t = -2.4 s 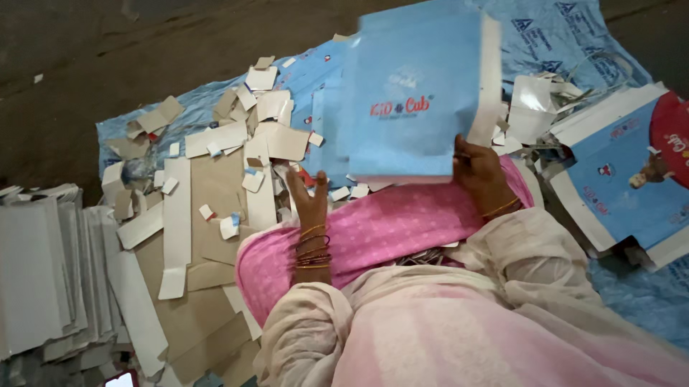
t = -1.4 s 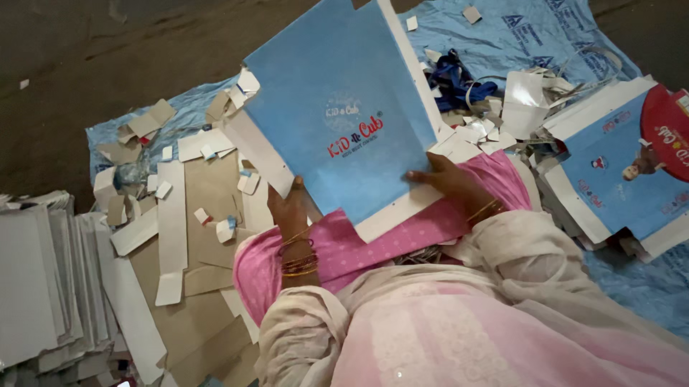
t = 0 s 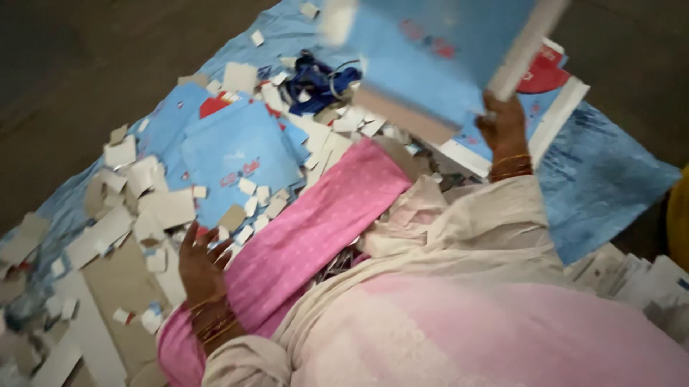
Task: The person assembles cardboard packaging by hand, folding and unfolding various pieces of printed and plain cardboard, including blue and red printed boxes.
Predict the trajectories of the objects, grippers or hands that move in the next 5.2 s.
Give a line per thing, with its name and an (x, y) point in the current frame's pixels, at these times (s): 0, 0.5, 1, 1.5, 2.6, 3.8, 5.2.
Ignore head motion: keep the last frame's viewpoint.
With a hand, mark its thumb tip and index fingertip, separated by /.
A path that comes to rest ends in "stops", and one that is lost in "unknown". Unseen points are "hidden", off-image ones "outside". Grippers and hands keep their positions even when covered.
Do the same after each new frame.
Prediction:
blue Kid Cub flat box blanks: (439, 45) (501, 80) (502, 80) (496, 85) (438, 118) stops
blue Kid Cub flat box blanks: (237, 161) (237, 161) (237, 161) (237, 161) (237, 161) (228, 154) (228, 139)
left hand: (202, 237)/(195, 224) (209, 232)/(202, 220) (215, 231)/(211, 218) (229, 238)/(217, 221) (242, 242)/(219, 242) (201, 220)/(175, 218) (182, 226)/(159, 219)
right hand: (483, 100)/(489, 95) (539, 123)/(541, 127) (478, 138)/(505, 107) (433, 152)/(448, 120) (261, 158)/(266, 135) (269, 155)/(261, 143) (276, 101)/(257, 111)

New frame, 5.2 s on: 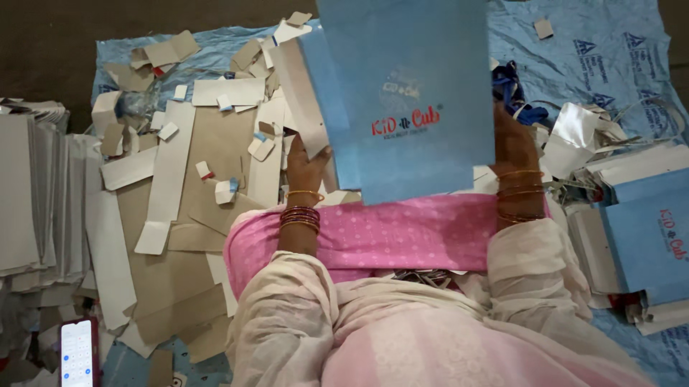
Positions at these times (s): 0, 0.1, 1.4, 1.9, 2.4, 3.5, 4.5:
blue Kid Cub flat box blanks: (401, 97) (409, 102) (405, 84) (406, 77) (435, 56) (402, 66) (400, 68)
left hand: (330, 149)/(318, 129) (331, 150)/(320, 130) (352, 172)/(334, 129) (335, 154)/(324, 131) (336, 145)/(327, 144) (370, 176)/(368, 150) (327, 149)/(312, 145)
right hand: (506, 103)/(478, 99) (493, 118)/(482, 105) (466, 119)/(478, 103) (467, 116)/(477, 100) (491, 106)/(510, 91) (423, 137)/(424, 130) (450, 130)/(455, 115)

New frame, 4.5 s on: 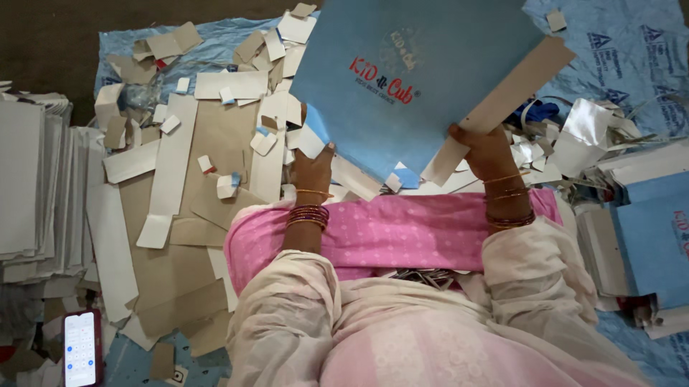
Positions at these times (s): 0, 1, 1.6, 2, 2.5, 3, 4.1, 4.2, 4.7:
blue Kid Cub flat box blanks: (407, 65) (397, 103) (393, 90) (382, 92) (360, 98) (405, 83) (394, 64) (397, 62) (449, 29)
left hand: (332, 145)/(317, 140) (322, 147)/(306, 121) (333, 151)/(315, 128) (315, 132)/(310, 125) (307, 144)/(289, 147) (361, 158)/(358, 157) (331, 148)/(323, 138) (347, 157)/(347, 143) (375, 169)/(365, 136)
right hand: (456, 128)/(462, 113) (489, 111)/(487, 94) (469, 128)/(474, 107) (476, 124)/(480, 106) (446, 131)/(443, 124) (417, 144)/(403, 146) (425, 130)/(417, 136) (416, 141)/(416, 135) (458, 115)/(453, 116)

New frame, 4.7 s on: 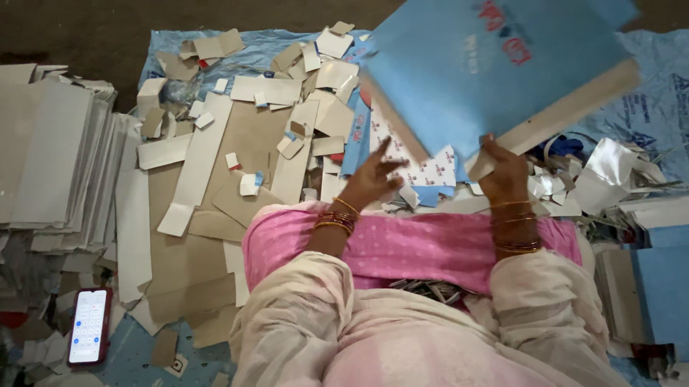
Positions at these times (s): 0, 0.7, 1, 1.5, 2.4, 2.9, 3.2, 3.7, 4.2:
blue Kid Cub flat box blanks: (490, 54) (462, 71) (456, 78) (442, 92) (468, 90) outside outside outside outside
left hand: (402, 179)/(395, 147) (354, 143)/(342, 126) (366, 149)/(353, 173) (334, 141)/(323, 130) (373, 158)/(357, 143) (355, 151)/(352, 140) (354, 152)/(351, 145) (357, 154)/(353, 145) (372, 172)/(357, 145)
right hand: (489, 137)/(483, 137) (499, 148)/(502, 136) (506, 146)/(510, 134) (502, 149)/(503, 141) (516, 152)/(520, 143) outside outside outside (583, 174)/(600, 162)

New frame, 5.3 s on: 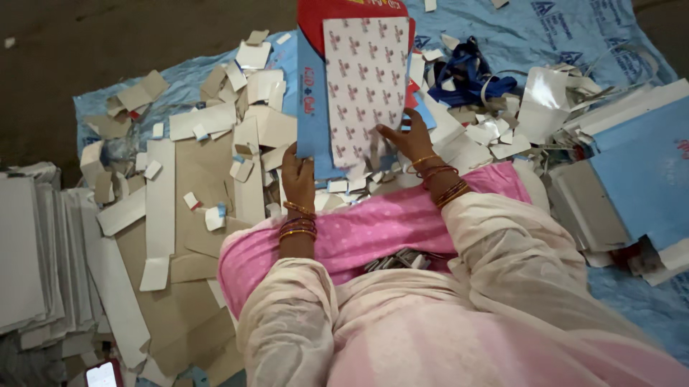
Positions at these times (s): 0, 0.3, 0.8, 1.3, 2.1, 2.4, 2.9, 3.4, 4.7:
white folded paper with red logo pattern: (366, 88) (353, 98) (371, 70) (326, 143) (336, 139) (352, 158) (350, 116) (377, 157) (344, 105)
blue and red printed box blank: (318, 86) (305, 89) (330, 133) (319, 115) stops
left hand: (309, 159)/(302, 145) (304, 160)/(297, 144) (285, 173)/(269, 158) (297, 159)/(289, 146) (307, 161)/(298, 146) (320, 166)/(310, 154) (318, 155)/(307, 150) (357, 165)/(310, 132) (267, 159)/(265, 151)
right hand: (381, 131)/(406, 112) (381, 132)/(405, 119) (429, 97)/(426, 85) (365, 179)/(353, 169) (367, 143)/(377, 106) (392, 141)/(386, 108) (404, 120)/(408, 121) (380, 139)/(379, 141) (457, 81)/(457, 73)

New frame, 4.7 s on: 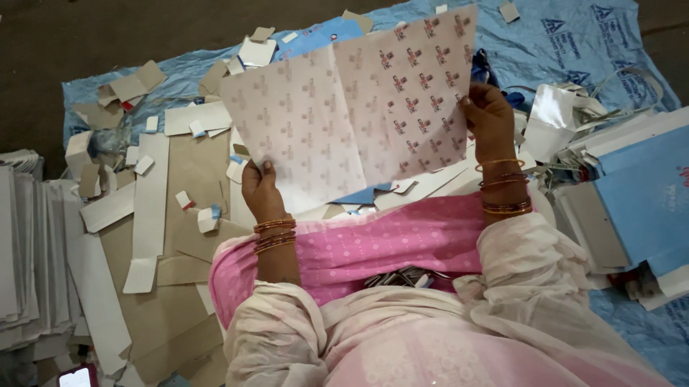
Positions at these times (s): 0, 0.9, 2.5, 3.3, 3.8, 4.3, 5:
white folded paper with red logo pattern: (350, 113) (369, 144) hidden hidden hidden hidden hidden
blue and red printed box blank: (355, 196) (355, 196) (355, 196) (335, 128) (347, 135) (348, 116) (322, 89)
left hand: (269, 163)/(267, 155) (354, 169)/(328, 141) (103, 191)/(114, 182) (290, 146)/(271, 131) (323, 180)/(328, 178) (316, 172)/(317, 167) (267, 158)/(284, 144)
right hand: (465, 98)/(466, 91) (405, 129)/(386, 119) (429, 118)/(428, 116) (389, 139)/(397, 130) (436, 108)/(406, 106) (418, 118)/(409, 113) (383, 147)/(382, 155)

